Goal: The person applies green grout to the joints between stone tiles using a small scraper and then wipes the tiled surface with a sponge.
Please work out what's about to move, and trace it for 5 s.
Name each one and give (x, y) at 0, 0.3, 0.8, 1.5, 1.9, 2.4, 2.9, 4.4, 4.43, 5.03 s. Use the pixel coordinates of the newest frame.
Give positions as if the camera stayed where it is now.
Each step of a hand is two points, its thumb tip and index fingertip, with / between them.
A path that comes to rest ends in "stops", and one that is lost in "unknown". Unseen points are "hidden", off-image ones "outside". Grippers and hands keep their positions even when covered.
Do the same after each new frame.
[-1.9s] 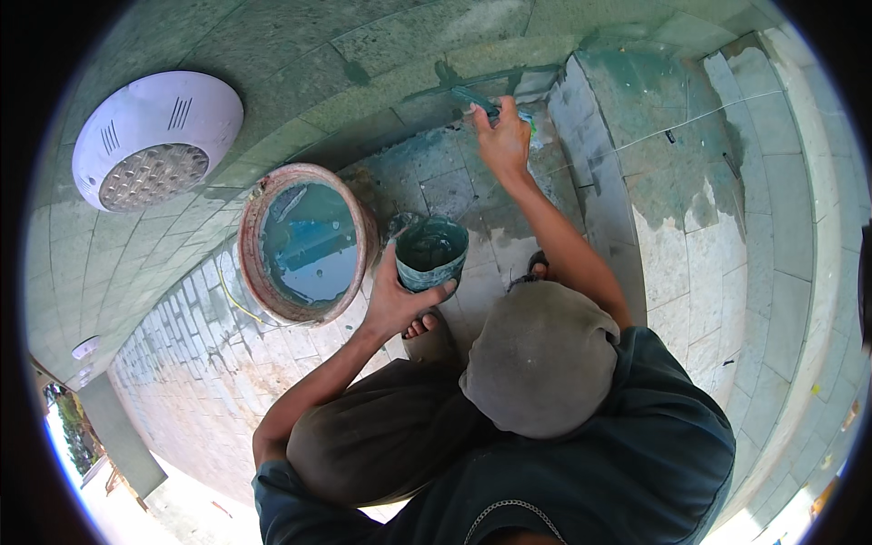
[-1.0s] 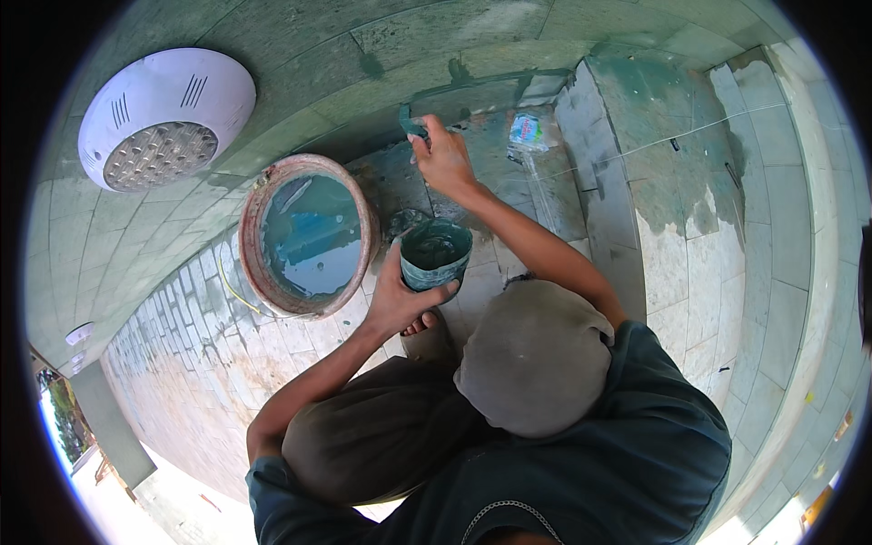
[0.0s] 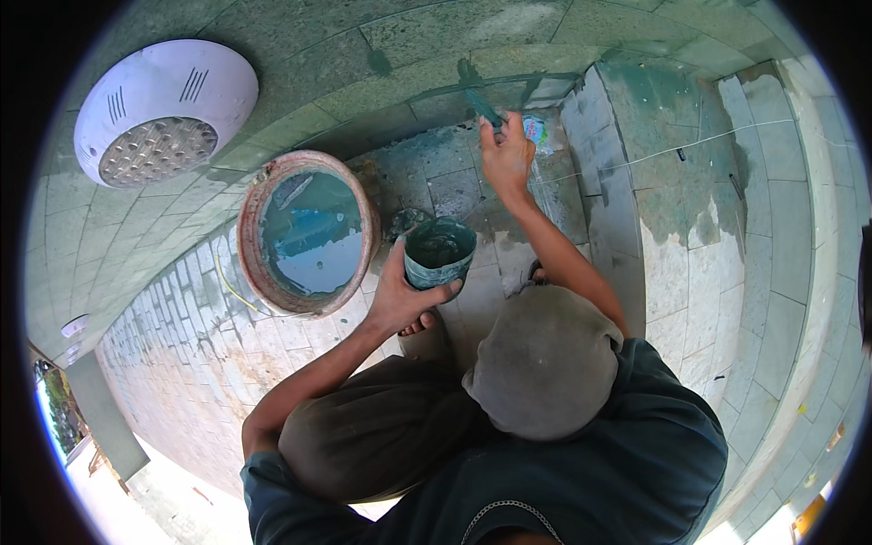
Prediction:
green-stained grout cup: (439, 253) (442, 256) (440, 245) (487, 224) (483, 216) (480, 215) (481, 216) (507, 213) (507, 213) (514, 206)
small grout scraper: (485, 110) (438, 117) (415, 129) (520, 89) (543, 86) (532, 89) (523, 83) (529, 203) (530, 204) (543, 191)
left hand: (453, 286)/(430, 239) (455, 288)/(433, 244) (459, 275)/(437, 229) (498, 262)/(476, 207) (496, 252)/(474, 204) (494, 251)/(473, 204) (496, 252)/(475, 204) (515, 249)/(502, 181) (515, 249)/(502, 181) (520, 245)/(508, 172)
right hand: (480, 121)/(491, 111) (428, 126)/(436, 113) (425, 138)/(427, 119) (526, 93)/(533, 84) (545, 93)/(550, 89) (536, 90)/(543, 91) (541, 78)/(552, 84) (535, 220)/(528, 201) (534, 222)/(528, 202) (549, 206)/(546, 187)

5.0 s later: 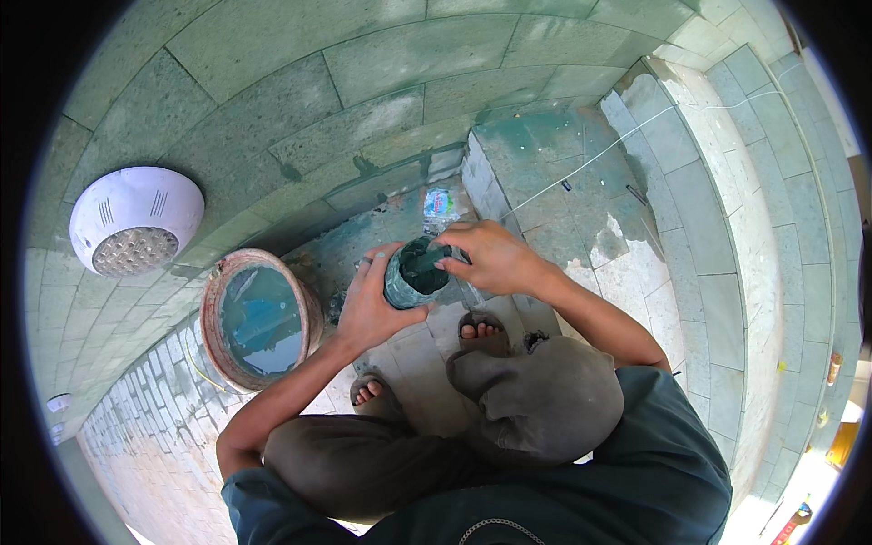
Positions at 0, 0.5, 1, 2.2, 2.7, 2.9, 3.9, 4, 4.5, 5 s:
green-stained grout cup: (414, 274) (412, 270) (407, 262) (419, 279) (420, 276) (400, 268) (331, 294) stops
small grout scraper: (435, 256) (432, 264) (467, 214) (502, 184) (540, 155) (550, 141) (575, 118) (571, 115) (564, 118) (544, 117)
left hand: (426, 306)/(404, 246) (425, 301)/(399, 241) (418, 296)/(392, 236) (427, 321)/(413, 249) (429, 316)/(412, 243) (414, 320)/(390, 230) (359, 352)/(322, 260) (358, 350)/(318, 257) (361, 348)/(324, 254) (362, 352)/(328, 256)
right hand: (441, 268)/(438, 251) (441, 270)/(436, 256) (490, 221)/(478, 208) (521, 195)/(518, 192) (554, 162)/(555, 162) (564, 149)/(564, 146) (567, 115)/(571, 118) (563, 112)/(567, 114) (556, 118)/(559, 118) (533, 120)/(544, 119)

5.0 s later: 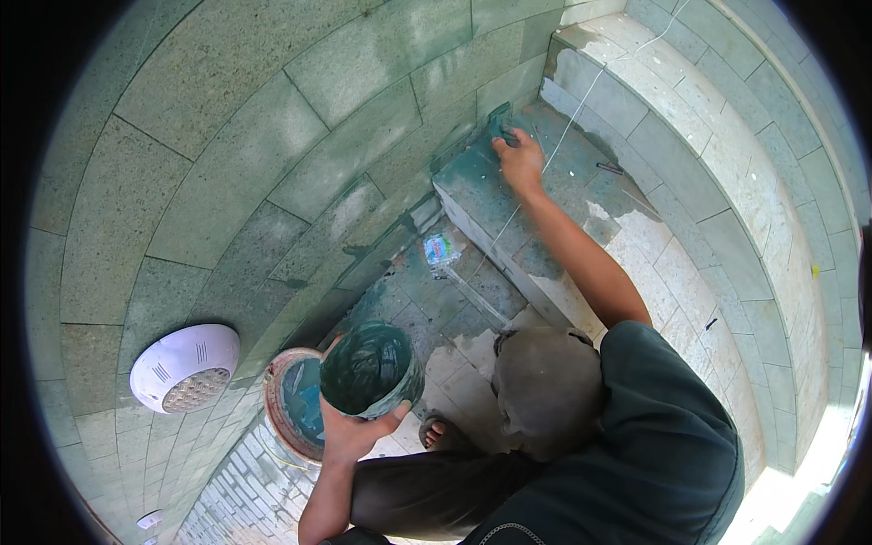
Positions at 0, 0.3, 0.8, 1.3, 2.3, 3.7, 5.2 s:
small grout scraper: (501, 131) (516, 116) (517, 124) (511, 130) (521, 116) (535, 120) (518, 117)
right hand: (493, 139)/(503, 133) (510, 123)/(517, 116) (509, 130)/(512, 125) (503, 135)/(506, 126) (516, 122)/(523, 118) (527, 123)/(532, 124) (521, 120)/(518, 122)

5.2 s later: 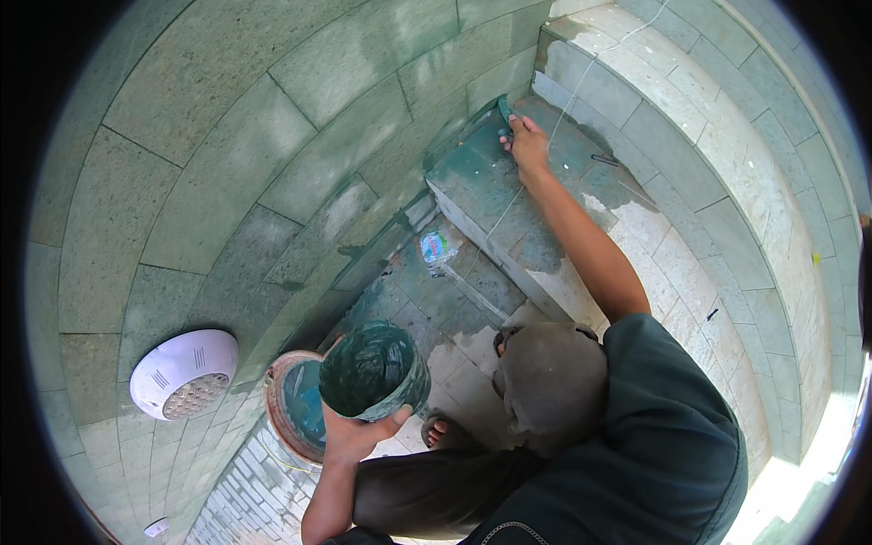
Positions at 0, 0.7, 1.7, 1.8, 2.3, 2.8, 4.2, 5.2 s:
small grout scraper: (507, 112) (514, 110) (511, 121) (514, 115) (517, 116) (530, 117) (520, 92) (518, 95)
right hand: (511, 115)/(507, 117) (516, 110)/(515, 113) (515, 119)/(516, 121) (519, 117)/(521, 117) (521, 115)/(523, 117) (520, 115)/(526, 115) (523, 98)/(517, 87) (523, 101)/(520, 91)

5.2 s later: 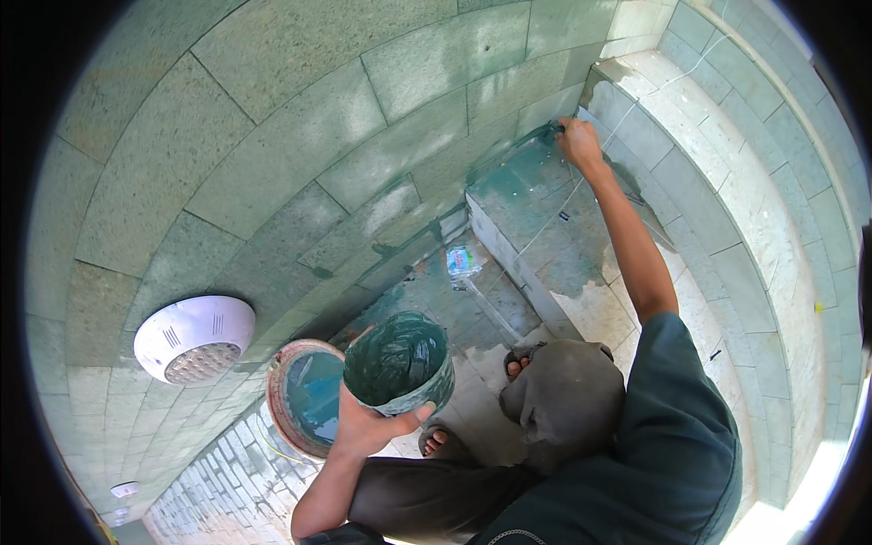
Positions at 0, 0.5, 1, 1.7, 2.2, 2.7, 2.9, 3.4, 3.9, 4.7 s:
small grout scraper: (555, 128) (569, 130) (564, 124) (567, 125) (564, 130) (554, 137) (575, 127) (545, 223) (482, 199) (407, 323)
left hand: (428, 411)/(387, 336) (428, 412)/(388, 340) (430, 413)/(396, 343) (426, 410)/(398, 347) (433, 407)/(406, 342) (431, 408)/(403, 340) (430, 408)/(403, 343) (427, 396)/(402, 338) (423, 397)/(384, 332) (425, 382)/(358, 320)
right hand: (558, 134)/(557, 124) (569, 134)/(573, 125) (562, 125)/(567, 115) (564, 128)/(567, 121) (562, 128)/(570, 127) (561, 128)/(569, 133) (567, 126)/(574, 131) (549, 227)/(549, 214) (500, 205)/(493, 185) (438, 322)/(404, 294)

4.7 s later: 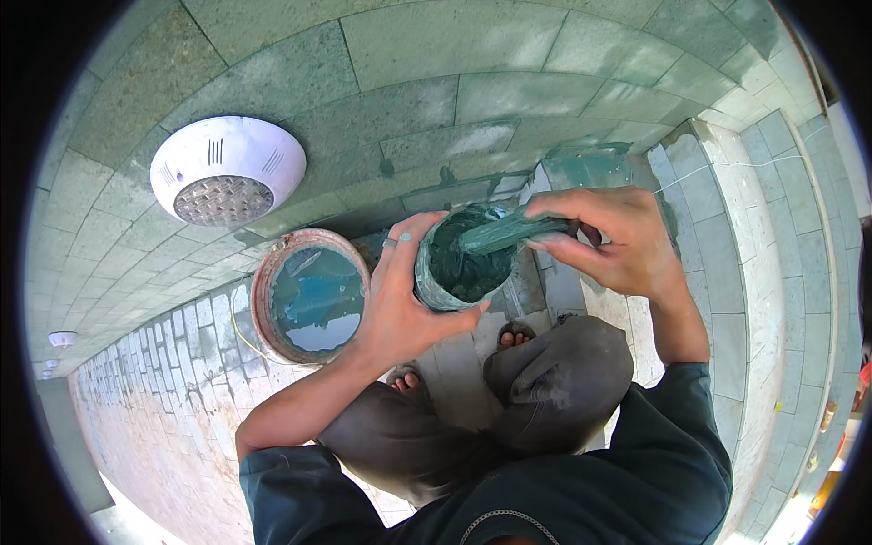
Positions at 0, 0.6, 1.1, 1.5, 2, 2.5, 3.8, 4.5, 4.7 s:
green-stained grout cup: (463, 260) (461, 259) (458, 252) (456, 256) (466, 269) (464, 267) (450, 264) stops
small grout scraper: (515, 230) (472, 246) (514, 216) (510, 212) (497, 254) (483, 263) (630, 137) (619, 141) (623, 142)
right hand: (540, 243)/(533, 203) (483, 253)/(474, 231) (536, 232)/(526, 208) (535, 222)/(526, 200) (517, 267)/(510, 236) (502, 273)/(493, 246) (631, 141)/(626, 141) (617, 144)/(620, 138) (620, 148)/(626, 141)

